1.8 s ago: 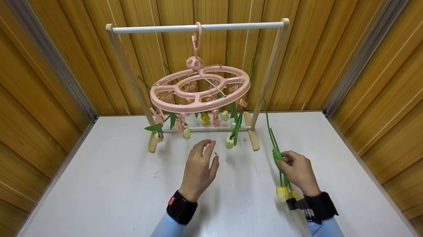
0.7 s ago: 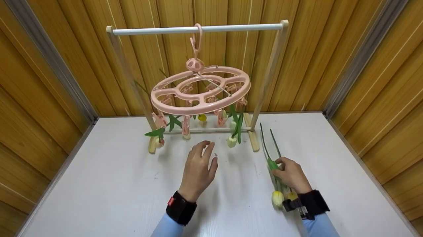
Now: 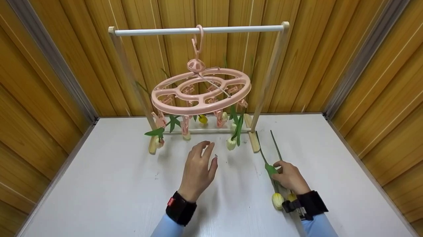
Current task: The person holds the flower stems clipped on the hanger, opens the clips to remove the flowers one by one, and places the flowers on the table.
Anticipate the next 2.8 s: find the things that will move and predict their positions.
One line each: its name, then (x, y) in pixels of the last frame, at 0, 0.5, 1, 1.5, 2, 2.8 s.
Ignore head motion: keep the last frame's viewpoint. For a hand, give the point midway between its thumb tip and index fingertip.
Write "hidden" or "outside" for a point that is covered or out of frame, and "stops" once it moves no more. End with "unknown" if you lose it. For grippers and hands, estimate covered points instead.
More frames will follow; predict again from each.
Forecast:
left hand: (219, 152) (218, 152) (217, 152) (226, 153) (241, 147) (244, 127)
right hand: (276, 173) (276, 173) (276, 171) (272, 164) (265, 141) (248, 119)

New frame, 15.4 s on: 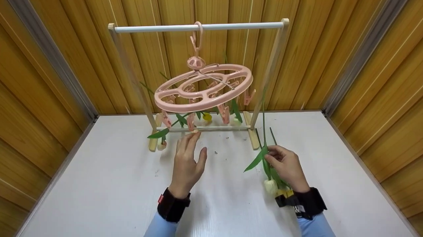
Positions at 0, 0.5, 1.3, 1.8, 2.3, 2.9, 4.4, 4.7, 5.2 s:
white tulip: (265, 150) (261, 155) (259, 158) (258, 161) (256, 163) (254, 168) stops
left hand: (206, 142) (207, 143) (207, 143) (212, 147) (214, 149) (215, 150) (215, 150) (212, 150) (196, 143)
right hand: (268, 154) (265, 159) (263, 168) (262, 170) (259, 172) (257, 177) (260, 172) (259, 169) (255, 168)

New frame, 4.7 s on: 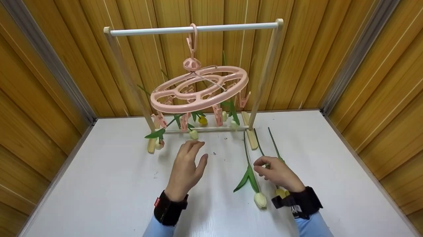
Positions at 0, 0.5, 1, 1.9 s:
left hand: (210, 151) (194, 144) (174, 135) (159, 125)
right hand: (257, 169) (253, 168) (245, 163) (228, 155)

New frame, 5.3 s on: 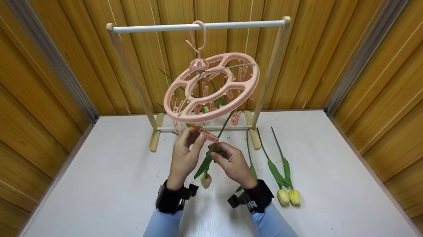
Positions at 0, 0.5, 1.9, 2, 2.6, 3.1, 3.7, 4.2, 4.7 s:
pale pink tulip: (213, 147) (213, 148) (215, 150) (215, 150) (215, 156) (215, 158) (215, 160) (217, 160) (219, 162)
right hand: (213, 155) (213, 155) (215, 157) (215, 158) (216, 165) (215, 168) (216, 169) (220, 169) (223, 171)

